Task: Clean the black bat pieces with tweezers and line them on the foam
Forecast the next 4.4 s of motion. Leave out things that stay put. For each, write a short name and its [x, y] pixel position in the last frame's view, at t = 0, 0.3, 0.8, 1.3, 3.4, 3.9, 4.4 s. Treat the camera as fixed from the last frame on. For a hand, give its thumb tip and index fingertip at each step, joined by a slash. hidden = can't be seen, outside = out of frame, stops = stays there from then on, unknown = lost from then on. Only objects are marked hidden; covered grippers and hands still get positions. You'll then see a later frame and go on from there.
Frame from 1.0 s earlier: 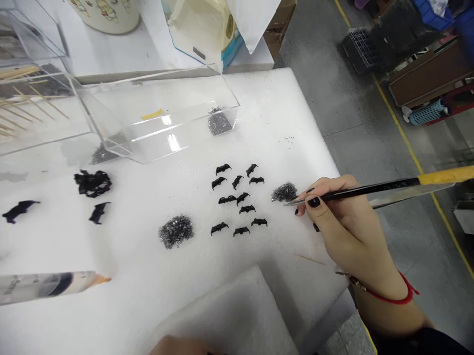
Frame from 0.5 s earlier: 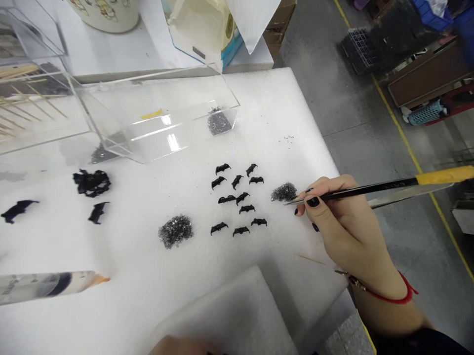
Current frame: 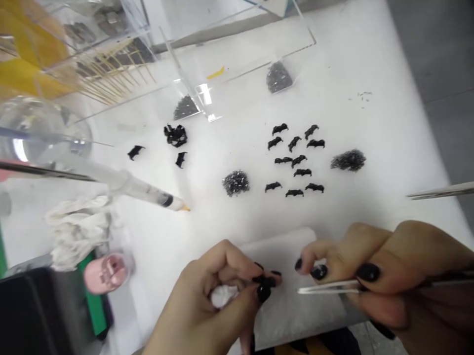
long metal tweezers with yellow tape: [389, 285] [353, 271] [353, 266] [354, 265] hidden hidden [369, 241]
left hand: [274, 275]/[253, 282] [267, 283]/[256, 283] [263, 274]/[258, 278] [267, 279]/[257, 276] unknown
right hand: [389, 322]/[387, 283] [305, 320]/[315, 265] [303, 273]/[309, 276] [301, 269]/[312, 275] unknown

